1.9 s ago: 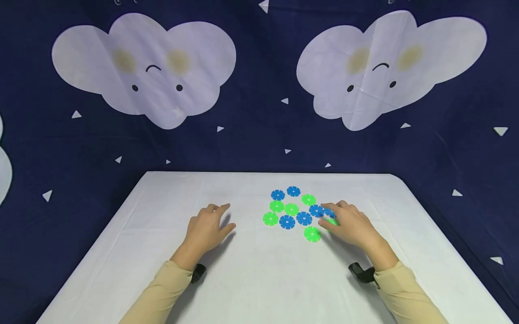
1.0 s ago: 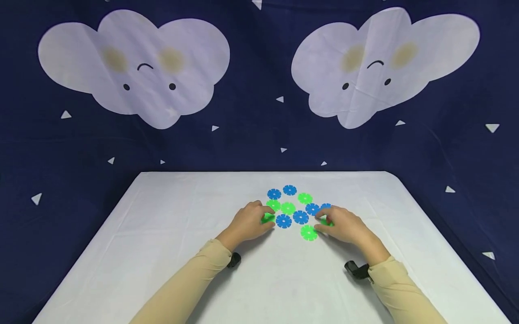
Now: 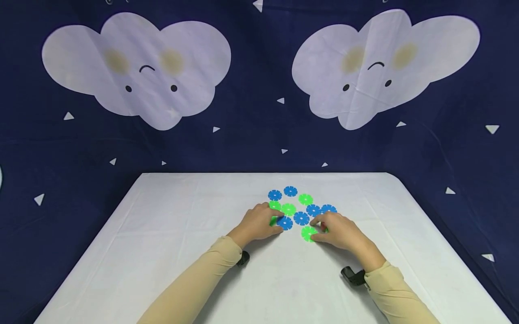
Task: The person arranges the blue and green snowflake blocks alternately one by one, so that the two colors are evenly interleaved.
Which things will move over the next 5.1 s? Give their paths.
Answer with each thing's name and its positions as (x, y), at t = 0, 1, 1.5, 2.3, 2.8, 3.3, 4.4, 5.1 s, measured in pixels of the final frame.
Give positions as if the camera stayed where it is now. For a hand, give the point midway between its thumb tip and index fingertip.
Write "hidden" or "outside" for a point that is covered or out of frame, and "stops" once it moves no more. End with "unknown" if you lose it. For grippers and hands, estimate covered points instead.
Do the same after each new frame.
blue snowflake block: (285, 223) (279, 231) (273, 234) (269, 235) (269, 235) (263, 236) (163, 211) (166, 211)
green snowflake block: (310, 234) (310, 234) (310, 234) (308, 235) (309, 235) (309, 234) (307, 233) (258, 216)
left hand: (285, 224) (281, 234) (276, 237) (274, 238) (273, 239) (267, 239) (165, 211) (167, 213)
right hand: (311, 233) (311, 234) (311, 235) (312, 237) (312, 235) (306, 238) (306, 235) (256, 218)

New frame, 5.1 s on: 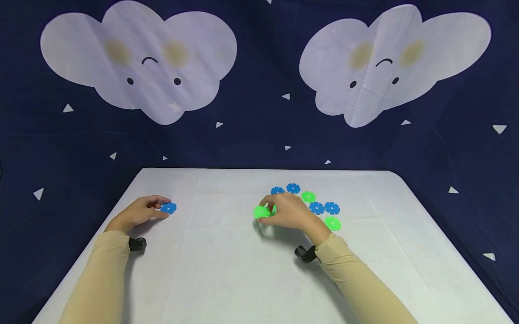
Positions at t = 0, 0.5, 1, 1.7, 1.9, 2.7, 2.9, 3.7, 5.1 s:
green snowflake block: (262, 213) (217, 204) (199, 208) (196, 207) (194, 207) (185, 209) stops
right hand: (260, 216) (215, 205) (199, 209) (200, 208) (198, 208) (191, 212) stops

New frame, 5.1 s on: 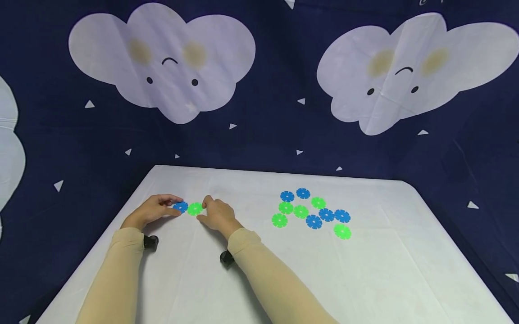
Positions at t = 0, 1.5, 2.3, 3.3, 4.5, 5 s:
left hand: (182, 208) (206, 204) (202, 208) stops
right hand: (201, 213) (285, 188) (289, 196) stops

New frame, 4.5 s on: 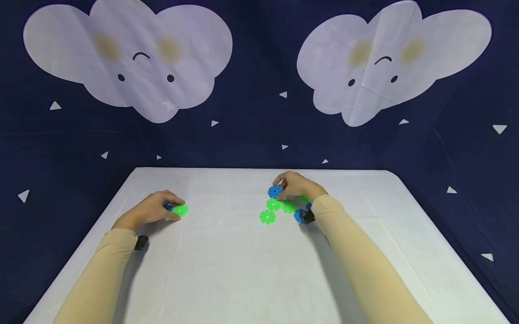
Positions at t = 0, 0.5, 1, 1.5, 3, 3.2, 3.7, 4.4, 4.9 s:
blue snowflake block: (275, 192) (275, 193) (266, 190) (245, 190) (199, 209) stops
right hand: (276, 193) (277, 195) (268, 192) (246, 192) (200, 212) stops

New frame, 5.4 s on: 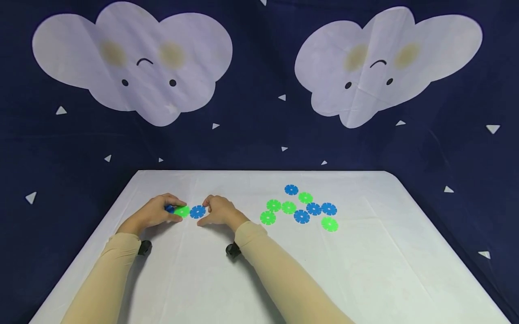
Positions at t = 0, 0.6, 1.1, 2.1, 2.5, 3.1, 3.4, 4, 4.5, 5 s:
left hand: (184, 213) (186, 213) (201, 210) stops
right hand: (201, 216) (219, 214) (247, 214) (263, 220) stops

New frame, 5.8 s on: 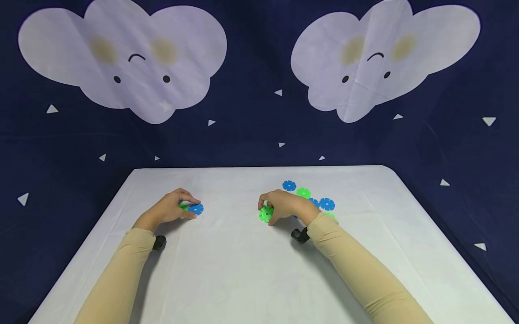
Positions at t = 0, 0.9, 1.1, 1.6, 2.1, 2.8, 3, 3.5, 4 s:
green snowflake block: (266, 214) (262, 212) (255, 211) (234, 207) (221, 207) (212, 208) stops
right hand: (265, 219) (262, 215) (255, 213) (234, 207) (220, 208) (212, 210) stops

